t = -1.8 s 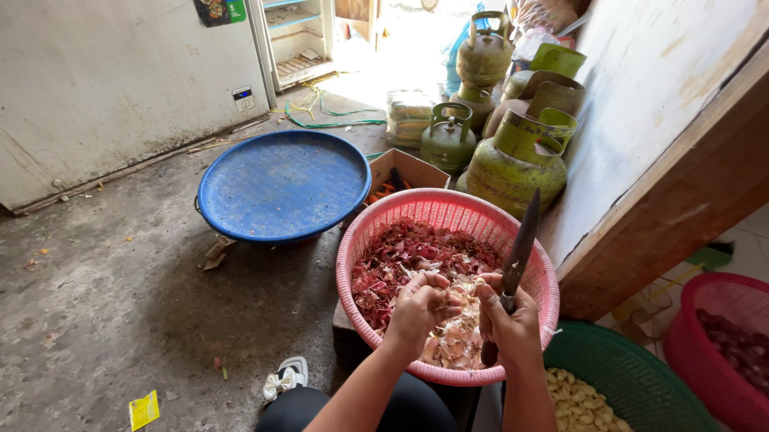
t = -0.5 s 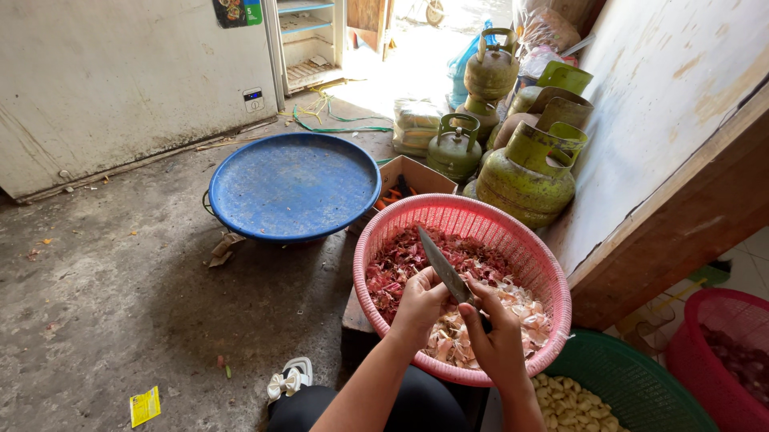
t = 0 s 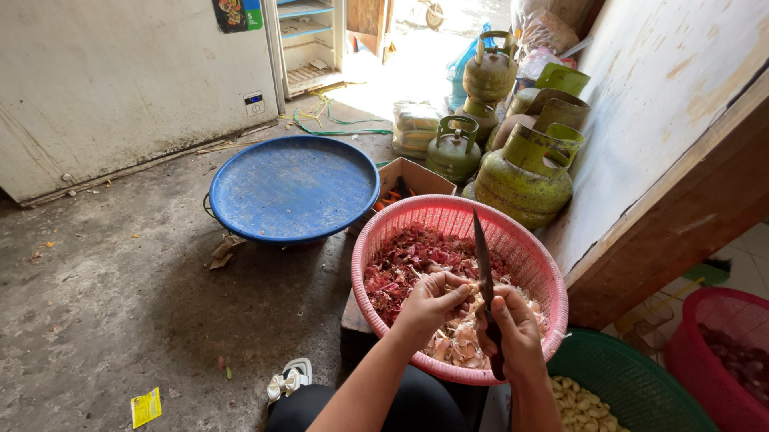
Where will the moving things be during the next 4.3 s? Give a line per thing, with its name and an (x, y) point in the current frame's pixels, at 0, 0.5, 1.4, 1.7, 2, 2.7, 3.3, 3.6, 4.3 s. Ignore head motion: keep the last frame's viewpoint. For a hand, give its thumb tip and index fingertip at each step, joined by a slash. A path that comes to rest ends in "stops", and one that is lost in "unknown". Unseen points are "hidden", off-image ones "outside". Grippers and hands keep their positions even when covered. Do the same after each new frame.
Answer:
kitchen knife with dark handle: (487, 288) (505, 297) (485, 304) (484, 295) (490, 295) (514, 294) (527, 310) (533, 324) (529, 327)
garlic clove: (472, 289) (483, 301) (472, 290) (472, 289) (475, 288) (476, 295) (493, 322) hidden hidden
left hand: (464, 286)/(468, 287) (478, 301)/(482, 293) (465, 288)/(472, 282) (465, 287)/(473, 281) (470, 291)/(474, 280) (469, 294)/(476, 290) (489, 319)/(486, 313) (504, 344)/(511, 333) (500, 331)/(511, 319)
right hand: (501, 299)/(486, 297) (517, 297)/(502, 298) (490, 306)/(479, 284) (493, 305)/(479, 286) (500, 305)/(487, 285) (518, 309)/(523, 283) (501, 335)/(505, 316) (517, 353)/(520, 340) (505, 338)/(511, 326)

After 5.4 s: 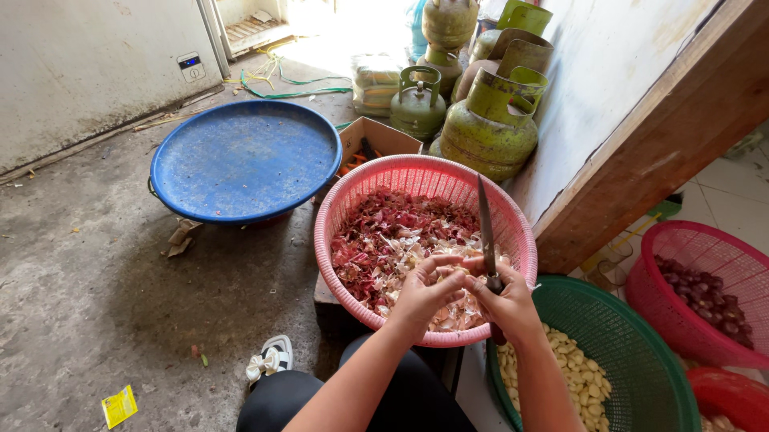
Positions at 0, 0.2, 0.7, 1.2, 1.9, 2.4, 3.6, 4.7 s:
kitchen knife with dark handle: (490, 262) (492, 260) (457, 271) (461, 274) (480, 273) (487, 273) (577, 287) (470, 288)
garlic clove: (463, 274) (459, 272) (451, 275) (454, 271) (459, 271) (468, 275) (549, 299) hidden
left hand: (453, 275)/(456, 263) (454, 271)/(454, 263) (446, 270)/(447, 266) (452, 272)/(452, 273) (450, 264)/(456, 276) (462, 276)/(467, 278) (449, 289)/(460, 267) (457, 278)/(456, 274)
right hand: (466, 278)/(464, 264) (474, 273)/(472, 248) (463, 290)/(460, 254) (471, 290)/(463, 269) (494, 281)/(471, 272) (503, 280)/(483, 274) (551, 303)/(555, 293) (476, 301)/(465, 279)

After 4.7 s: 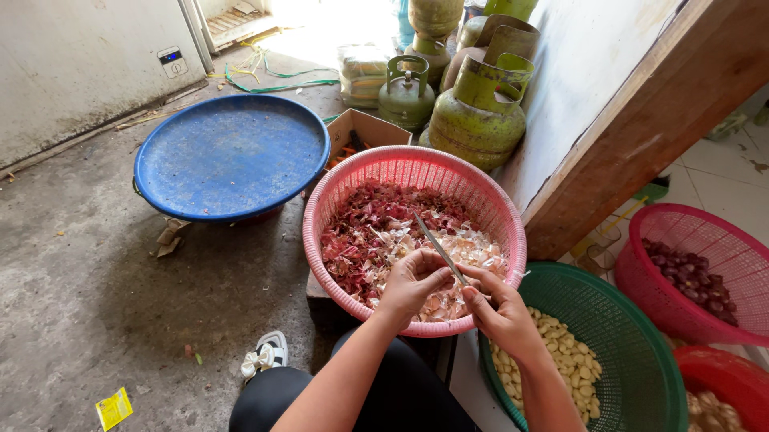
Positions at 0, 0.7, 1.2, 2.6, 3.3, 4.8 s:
kitchen knife with dark handle: (459, 277) (466, 274) (462, 279) (451, 273) (471, 270) (528, 299)
left hand: (447, 268)/(446, 264) (445, 266)/(447, 262) (449, 273)/(449, 266) (443, 267)/(444, 266) (449, 272)/(453, 265) (509, 316)/(518, 324)
right hand: (466, 290)/(454, 269) (477, 284)/(457, 271) (470, 290)/(455, 269) (461, 290)/(454, 263) (485, 279)/(468, 277) (544, 326)/(549, 311)

